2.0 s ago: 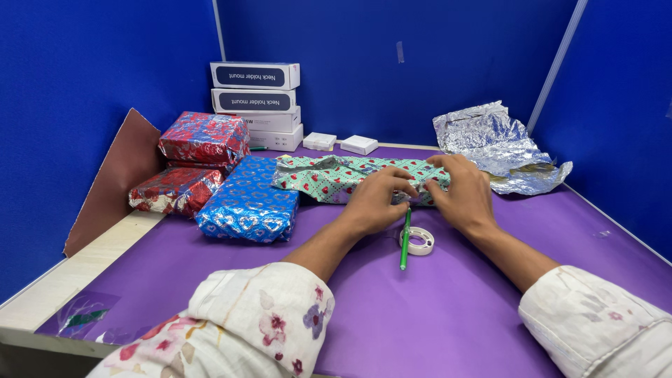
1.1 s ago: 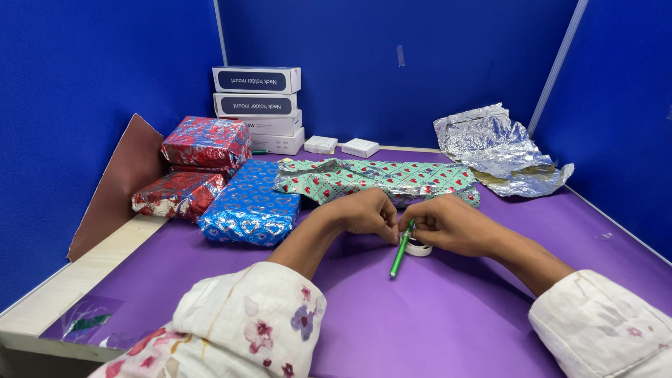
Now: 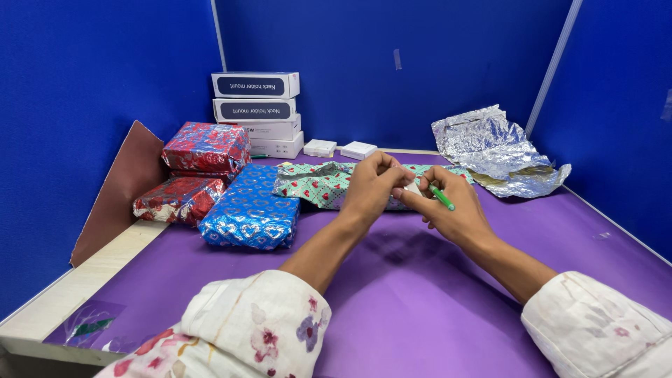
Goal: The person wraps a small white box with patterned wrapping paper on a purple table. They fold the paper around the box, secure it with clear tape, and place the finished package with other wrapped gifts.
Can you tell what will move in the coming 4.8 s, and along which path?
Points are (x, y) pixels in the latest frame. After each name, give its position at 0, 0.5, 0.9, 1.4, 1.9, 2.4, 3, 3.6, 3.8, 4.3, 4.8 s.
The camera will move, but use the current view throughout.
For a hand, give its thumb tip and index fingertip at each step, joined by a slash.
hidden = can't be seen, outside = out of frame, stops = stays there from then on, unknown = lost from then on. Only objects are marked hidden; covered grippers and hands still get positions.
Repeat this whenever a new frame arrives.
roll of clear tape: (413, 190) (411, 224) (408, 229) (415, 220) (416, 235) (404, 201) (401, 203) (404, 207) (407, 208) (411, 216) (410, 203)
green pen: (439, 195) (446, 201) (447, 198) (458, 193) (467, 190) (441, 194) (464, 194) (460, 205) (458, 205) (448, 200) (446, 200)
left hand: (404, 169)/(403, 172) (415, 198)/(410, 187) (414, 204)/(410, 181) (423, 197)/(423, 194) (422, 215)/(437, 207) (406, 179)/(410, 166) (404, 181)/(407, 159) (405, 187)/(414, 162) (403, 186)/(415, 162) (407, 185)/(424, 166) (399, 179)/(406, 143)
right hand: (397, 194)/(424, 198) (415, 193)/(423, 186) (414, 193)/(422, 182) (425, 180)/(434, 173) (439, 174)/(443, 170) (408, 197)/(419, 177) (436, 167)/(428, 177) (417, 189)/(417, 185) (416, 185)/(416, 188) (413, 182)/(414, 189) (409, 183)/(412, 176)

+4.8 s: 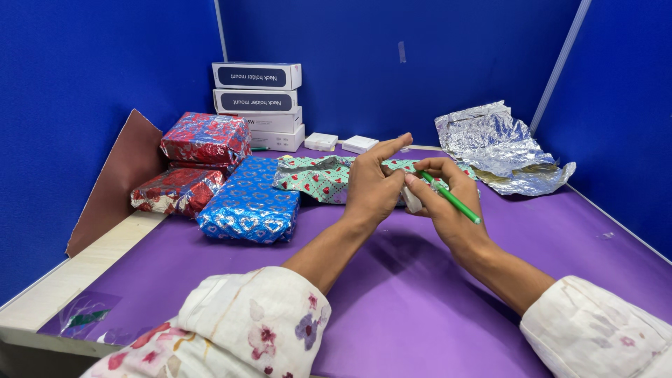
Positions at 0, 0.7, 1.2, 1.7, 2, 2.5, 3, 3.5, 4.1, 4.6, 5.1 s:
box in green heart-patterned wrapping paper: (338, 180) (338, 180) (338, 180) (338, 180) (381, 181) (379, 181) (379, 179) (378, 178) (371, 172) (346, 177) (346, 177)
roll of clear tape: (413, 197) (432, 228) (451, 240) (451, 240) (451, 240) (451, 240) (451, 240) (451, 240) (450, 236) (415, 187) (407, 198)
green pen: (448, 195) (446, 230) (416, 239) stops
left hand: (401, 173)/(409, 136) (381, 169)/(384, 128) (381, 172)/(379, 151) (390, 180)/(389, 149) (367, 178)/(375, 147) (366, 186)/(378, 179) (376, 187)/(374, 173) (368, 191)/(373, 164) (397, 187)/(397, 176) (411, 178)/(411, 173) (402, 167)/(401, 168)
right hand: (411, 177)/(414, 170) (419, 240)/(421, 214) (434, 234)/(431, 201) (401, 173)/(403, 171) (396, 172)/(396, 175) (386, 181)/(389, 179) (387, 186)/(389, 176) (395, 180)/(400, 160) (450, 255)/(444, 221) (414, 200)/(415, 175) (406, 180)/(414, 205)

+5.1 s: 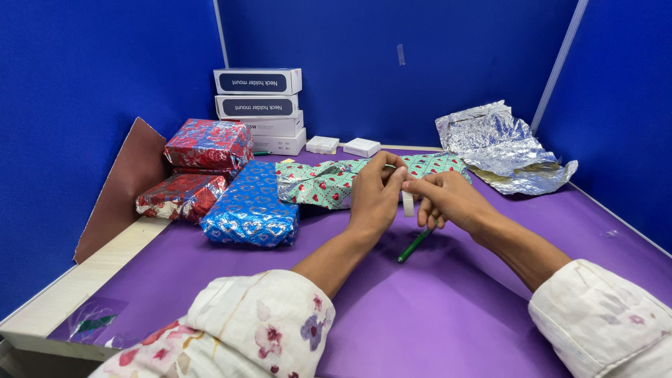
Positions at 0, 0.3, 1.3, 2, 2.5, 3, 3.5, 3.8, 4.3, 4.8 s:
roll of clear tape: (408, 201) (399, 208) (422, 215) (408, 208) (395, 197) (387, 189) (399, 200) (400, 202) (409, 204) (404, 207)
green pen: (415, 245) (415, 245) (415, 245) (415, 245) (409, 240) (482, 159) (438, 199) (438, 196) stops
left hand: (403, 170)/(402, 171) (401, 167)/(399, 167) (428, 199)/(408, 174) (412, 183)/(410, 191) (391, 171)/(394, 174) (380, 166)/(387, 164) (402, 174)/(405, 177) (405, 174)/(409, 176) (404, 176)/(407, 171) (400, 171)/(386, 156)
right hand: (407, 183)/(416, 208) (403, 191)/(408, 213) (413, 181)/(417, 180) (414, 178)/(414, 173) (430, 236)/(423, 229) (451, 171)/(450, 168) (403, 190)/(413, 168) (402, 191)/(416, 167) (406, 184)/(415, 165) (413, 180)/(418, 171)

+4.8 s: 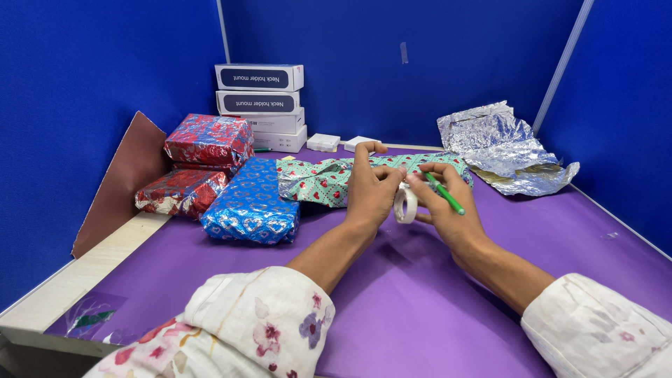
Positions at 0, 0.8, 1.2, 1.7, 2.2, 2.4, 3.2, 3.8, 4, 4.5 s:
roll of clear tape: (405, 205) (410, 208) (406, 210) (410, 214) (410, 215) (413, 216) (421, 213) (484, 232) stops
green pen: (442, 191) (461, 201) (456, 203) (455, 201) (451, 195) (456, 195) (445, 194) (451, 217) (433, 213) (433, 213)
left hand: (402, 169)/(387, 153) (411, 186)/(418, 169) (407, 188)/(416, 172) (412, 186)/(424, 171) (415, 182)/(423, 169) (415, 183)/(428, 165) (410, 190)/(413, 144) (412, 194)/(418, 158) (411, 196)/(415, 165) (416, 198)/(416, 156)
right hand: (414, 177)/(419, 169) (421, 186)/(421, 184) (418, 190)/(418, 189) (418, 184)/(419, 187) (418, 181)/(419, 186) (421, 178)/(420, 181) (418, 195)/(426, 184) (465, 222)/(466, 200) (471, 218)/(465, 202) (439, 180)/(434, 171)

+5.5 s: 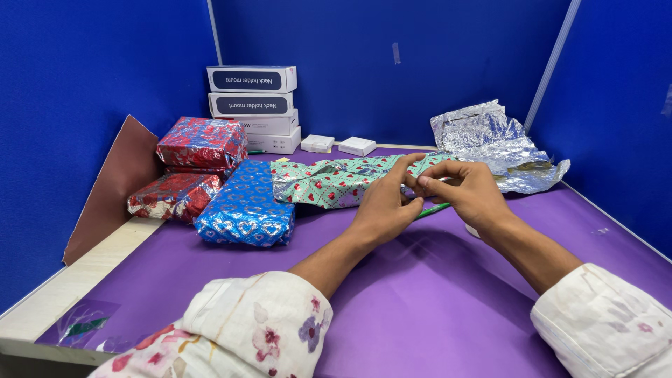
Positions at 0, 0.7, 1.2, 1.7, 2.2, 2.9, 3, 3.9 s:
box in green heart-patterned wrapping paper: (362, 180) (377, 178) (375, 178) (445, 139) (446, 154) (416, 138) (416, 135) (416, 146)
left hand: (421, 202)/(421, 154) (370, 186)/(368, 153) (356, 199)/(369, 172) (379, 166)/(385, 143) (412, 204)/(386, 142) (385, 166)/(366, 112) (393, 163)/(365, 115) (407, 169)/(396, 160)
right hand: (424, 181)/(421, 182) (414, 186)/(425, 175) (420, 186)/(438, 165) (491, 154)/(498, 148) (436, 179)/(444, 159) (429, 175)/(472, 112) (433, 174)/(481, 109) (430, 167)/(470, 110)

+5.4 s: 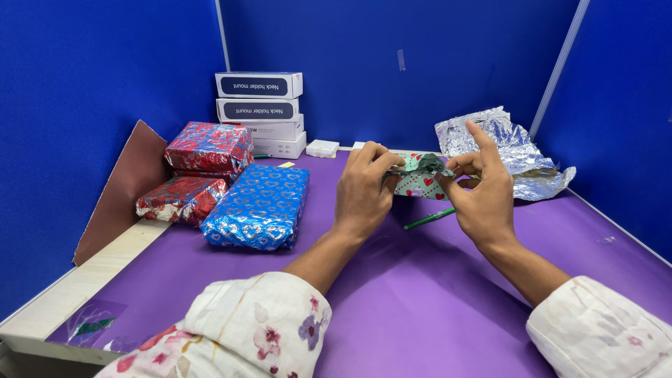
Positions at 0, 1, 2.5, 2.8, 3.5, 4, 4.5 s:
box in green heart-patterned wrapping paper: (418, 173) (416, 176) (407, 181) (405, 180) (399, 179) stops
left hand: (397, 176)/(400, 162) (410, 183)/(402, 181) (407, 201)/(401, 199) (406, 200)/(404, 194) (404, 195)/(400, 190) (402, 200)/(378, 176) (406, 200)/(377, 169)
right hand: (436, 174)/(466, 121) (426, 186)/(448, 130) (421, 193)/(435, 146) (421, 199)/(436, 148) (417, 195)/(434, 144) (412, 199)/(432, 152) (414, 198)/(414, 194)

